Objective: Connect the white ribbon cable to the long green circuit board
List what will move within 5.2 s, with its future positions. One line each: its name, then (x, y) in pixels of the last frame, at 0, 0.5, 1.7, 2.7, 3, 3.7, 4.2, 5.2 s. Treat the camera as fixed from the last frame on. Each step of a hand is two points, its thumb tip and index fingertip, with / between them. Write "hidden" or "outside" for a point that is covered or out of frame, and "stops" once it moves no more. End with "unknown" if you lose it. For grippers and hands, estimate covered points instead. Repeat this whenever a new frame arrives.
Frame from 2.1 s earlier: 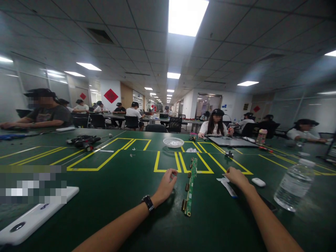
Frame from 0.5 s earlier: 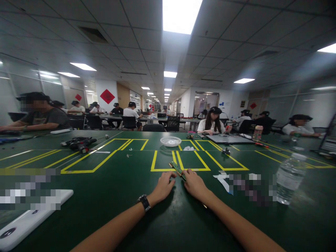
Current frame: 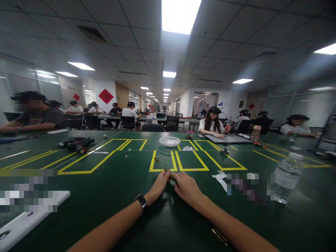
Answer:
long green circuit board: (173, 182) (176, 196) (167, 200) (167, 202) (167, 201) (167, 199) (191, 174) (194, 169)
white ribbon cable: (222, 181) hidden (186, 193) (187, 193) (188, 193) (190, 197) (215, 183) (213, 184)
left hand: (170, 170)/(172, 175) (166, 169)/(167, 171) (169, 171)/(170, 176) (172, 172)/(173, 176) (172, 173)/(174, 177) (173, 173)/(175, 176) (158, 165)/(160, 165) (162, 167)/(163, 166)

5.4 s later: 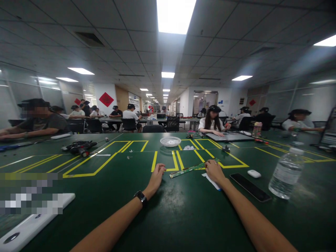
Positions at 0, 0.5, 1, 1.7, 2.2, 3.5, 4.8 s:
long green circuit board: (194, 168) (194, 164) (191, 167) (186, 200) (189, 200) (170, 194) (170, 196)
white ribbon cable: (212, 181) (215, 177) (215, 177) (215, 177) (215, 177) (215, 177) (193, 189)
left hand: (163, 167)/(165, 167) (164, 168)/(166, 167) (165, 168)/(167, 169) (168, 171)/(168, 169) (172, 176)/(175, 176) (175, 173)/(176, 176) (175, 172)/(176, 178)
right hand: (207, 167)/(205, 166) (210, 167)/(205, 162) (185, 176)/(187, 172) (183, 171)/(187, 174) (180, 184)/(183, 174) (192, 166)/(193, 167) (180, 175)/(181, 179)

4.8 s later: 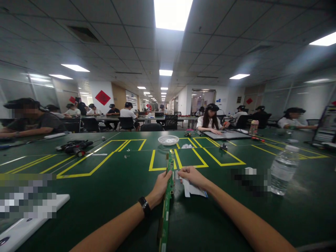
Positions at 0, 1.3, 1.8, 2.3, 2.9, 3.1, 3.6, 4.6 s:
long green circuit board: (168, 195) (168, 196) (169, 196) (179, 195) (196, 163) (195, 162) (196, 162) (194, 159)
white ribbon cable: (190, 188) (190, 191) (191, 191) (197, 183) (206, 175) stops
left hand: (173, 170)/(174, 176) (174, 172)/(176, 177) (174, 173)/(175, 179) (172, 169)/(176, 174) (163, 166)/(164, 167) (163, 167)/(165, 168) (162, 166)/(164, 166) (166, 169)/(167, 169)
right hand: (177, 174)/(179, 178) (176, 176)/(179, 180) (175, 176)/(178, 180) (182, 170)/(184, 174) (204, 165)/(205, 164) (203, 165)/(204, 164) (204, 166)/(203, 160) (203, 166)/(204, 159)

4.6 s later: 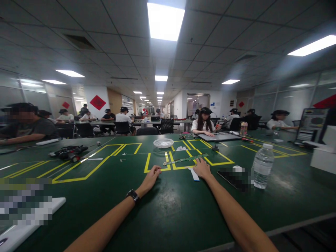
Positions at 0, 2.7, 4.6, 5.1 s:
left hand: (160, 169)/(161, 169) (162, 173)/(164, 177) (164, 178)/(165, 178) (164, 178)/(165, 178)

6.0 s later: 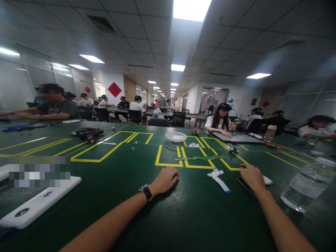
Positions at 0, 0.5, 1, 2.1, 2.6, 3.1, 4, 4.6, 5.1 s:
long green circuit board: (200, 158) (201, 157) (185, 182) (177, 189) (176, 190) (175, 196) (175, 194) (173, 193) (174, 191)
white ribbon cable: (218, 179) (218, 179) (218, 179) (218, 179) (216, 182) (194, 188) (195, 188) (196, 192) (196, 193)
left hand: (178, 177)/(179, 178) (178, 178)/(179, 179) (172, 168)/(174, 169) (173, 164)/(173, 165) (175, 164)/(175, 163) (178, 166)/(179, 165) (178, 167)/(180, 165) stops
right hand: (242, 168)/(240, 168) (194, 160)/(195, 156) (183, 177)/(183, 172) (196, 165)/(196, 159) (210, 171)/(211, 169) (182, 173)/(182, 171) (184, 172)/(183, 171) (182, 174)/(182, 173) (181, 174)/(182, 173)

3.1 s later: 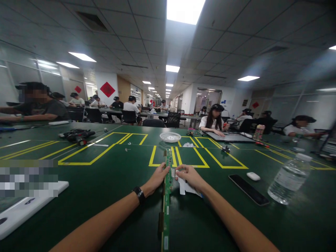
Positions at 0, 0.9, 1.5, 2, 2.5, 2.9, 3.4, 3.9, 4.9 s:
long green circuit board: (167, 195) (166, 193) (165, 192) (166, 190) (186, 172) (188, 168) (191, 165) (191, 165) (192, 160)
white ribbon cable: (186, 186) (186, 186) (186, 190) (186, 190) (206, 177) (205, 182) (207, 179) stops
left hand: (171, 166)/(173, 164) (171, 166)/(173, 164) (172, 168)/(173, 167) (172, 168)/(173, 166) (158, 160)/(159, 158) (161, 162)/(161, 160) (162, 163)/(163, 161) (163, 164)/(164, 162) (166, 166)/(168, 166)
right hand: (175, 172)/(175, 171) (176, 171)/(176, 170) (175, 173)/(175, 172) (174, 173)/(175, 172) (205, 162)/(205, 165) (202, 167)/(201, 165) (203, 167)/(201, 161) (203, 166)/(202, 164) (179, 172)/(179, 166)

